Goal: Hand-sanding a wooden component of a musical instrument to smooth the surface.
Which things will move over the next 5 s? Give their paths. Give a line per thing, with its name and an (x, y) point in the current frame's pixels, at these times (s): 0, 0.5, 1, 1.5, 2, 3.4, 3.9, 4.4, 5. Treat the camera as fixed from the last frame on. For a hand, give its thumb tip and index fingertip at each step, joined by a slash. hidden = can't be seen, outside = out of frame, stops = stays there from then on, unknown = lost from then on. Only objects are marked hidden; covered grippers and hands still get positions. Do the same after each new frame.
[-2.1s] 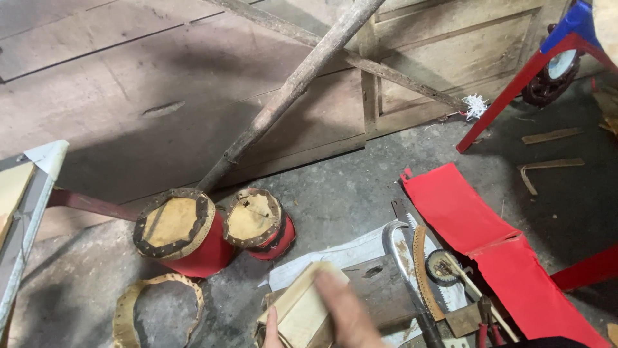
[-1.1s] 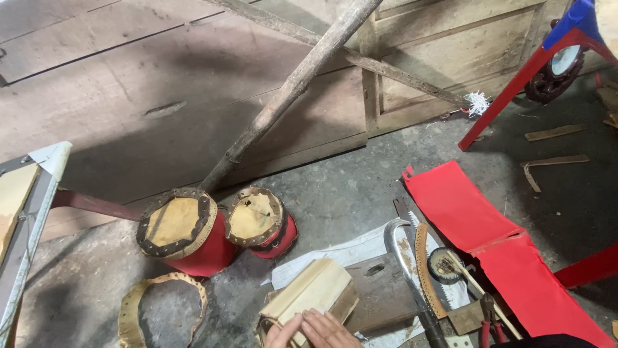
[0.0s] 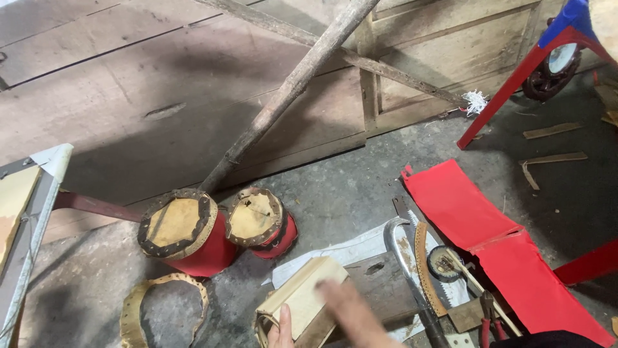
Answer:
left hand: (283, 305)/(289, 312) (280, 307)/(293, 315) (291, 323)/(279, 310) (285, 309)/(279, 307) (294, 322)/(293, 310) (291, 315)/(285, 317) (285, 309)/(283, 316) (284, 309)/(283, 320) (282, 309)/(280, 326)
right hand: (315, 280)/(319, 279) (315, 297)/(321, 309) (343, 304)/(330, 286) outside/(299, 306) outside/(300, 325) (339, 296)/(327, 270) (332, 301)/(322, 278) (308, 312)/(310, 300) (306, 340)/(310, 305)

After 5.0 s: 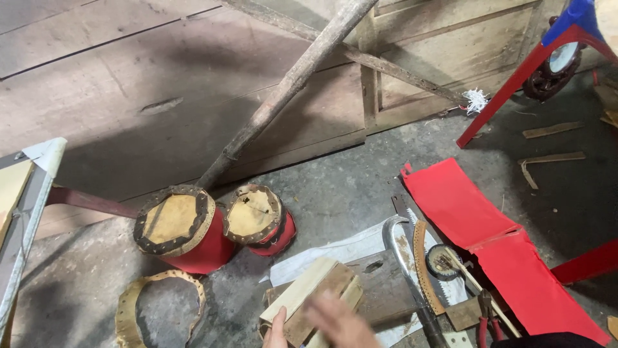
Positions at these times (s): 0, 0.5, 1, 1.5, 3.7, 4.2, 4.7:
right hand: (309, 337)/(313, 303) (325, 324)/(317, 294) (338, 282)/(337, 265) (349, 283)/(337, 269) (344, 314)/(330, 271) (365, 297)/(334, 268) (338, 324)/(331, 277)

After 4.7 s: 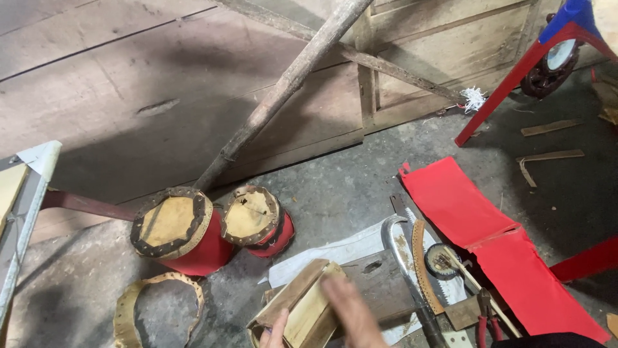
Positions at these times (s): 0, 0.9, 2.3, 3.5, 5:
wooden stave drum shell: (299, 307) (299, 310) hidden (322, 327) (311, 315)
small piece of sandpaper: (329, 274) (329, 276) hidden hidden (345, 280)
left hand: (282, 330)/(286, 312) (284, 310)/(284, 316) unknown
right hand: (334, 325)/(326, 278) (312, 304)/(323, 278) (363, 288)/(354, 251) outside/(342, 300) (371, 327)/(334, 290)

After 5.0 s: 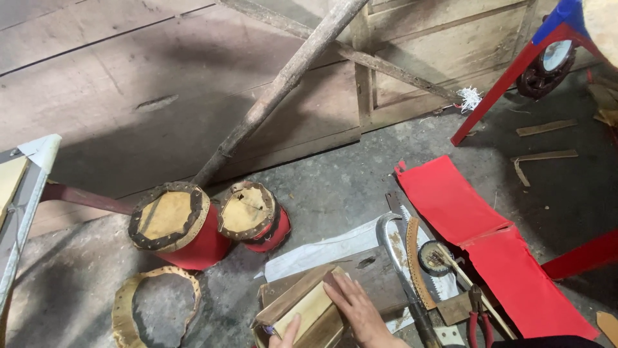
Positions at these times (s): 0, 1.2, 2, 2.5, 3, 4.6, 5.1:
small piece of sandpaper: (337, 276) (313, 307) (328, 283) (302, 312) (322, 284) (316, 288) (326, 266)
left hand: (300, 333)/(297, 319) (278, 316)/(283, 310) (282, 312)/(281, 310) (293, 330)/(283, 312) (294, 330)/(282, 310) (279, 315)/(282, 310) (288, 317)/(278, 303)
right hand: (362, 321)/(325, 285) (305, 315)/(298, 320) (335, 316)/(312, 294) (293, 322)/(303, 313) (317, 307)/(321, 296) (336, 318)/(320, 312) (341, 301)/(319, 268)

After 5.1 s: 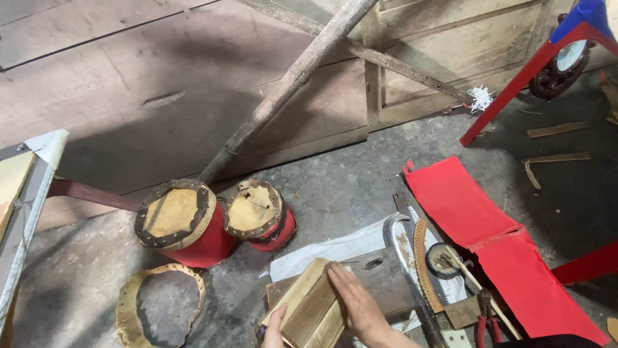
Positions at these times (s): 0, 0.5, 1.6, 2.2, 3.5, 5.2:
wooden stave drum shell: (306, 305) (303, 304) (319, 300) (314, 303) (316, 303) (323, 298)
small piece of sandpaper: (335, 269) (330, 270) (301, 307) (344, 267) (338, 274) (312, 301)
left hand: (296, 320)/(285, 304) (290, 298)/(296, 285) (284, 292)/(308, 300) (288, 292)/(303, 309) (292, 293)/(313, 303) (293, 294)/(305, 305)
right hand: (349, 304)/(328, 270) (343, 305)/(323, 274) outside/(294, 321) (342, 278)/(338, 270) (335, 289)/(327, 279) (309, 323)/(319, 304)

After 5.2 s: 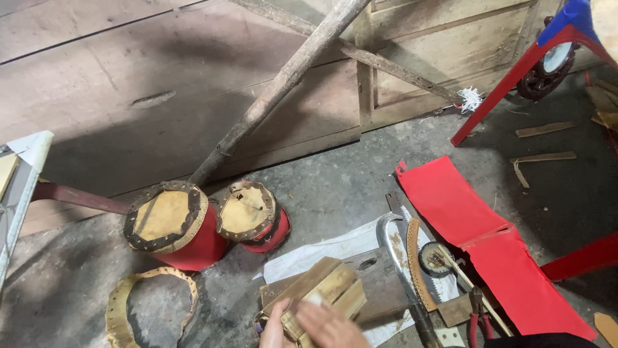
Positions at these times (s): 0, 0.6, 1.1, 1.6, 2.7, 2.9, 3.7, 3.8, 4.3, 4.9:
wooden stave drum shell: (317, 300) (305, 312) (314, 305) (317, 301) (314, 310) (316, 304) (312, 307) (315, 305) (315, 305) (309, 311)
small piece of sandpaper: (306, 304) (336, 278) (309, 313) (303, 326) (350, 268) (306, 314) (324, 297) (301, 327) (302, 325) (319, 294)
left hand: (287, 297)/(299, 308) (307, 322)/(292, 310) (288, 303)/(308, 308) (292, 302)/(303, 323) (283, 304)/(287, 317) (286, 305)/(302, 312) (284, 305)/(298, 311) (284, 306)/(298, 316) (287, 306)/(304, 317) (281, 308)/(290, 310)
right hand: (303, 326)/(313, 307) (360, 321)/(331, 283) outside/(302, 322) outside/(299, 341) (380, 313)/(340, 275) outside/(303, 319) (337, 334)/(322, 300) outside/(293, 330) outside/(297, 332) (307, 288)/(312, 302)

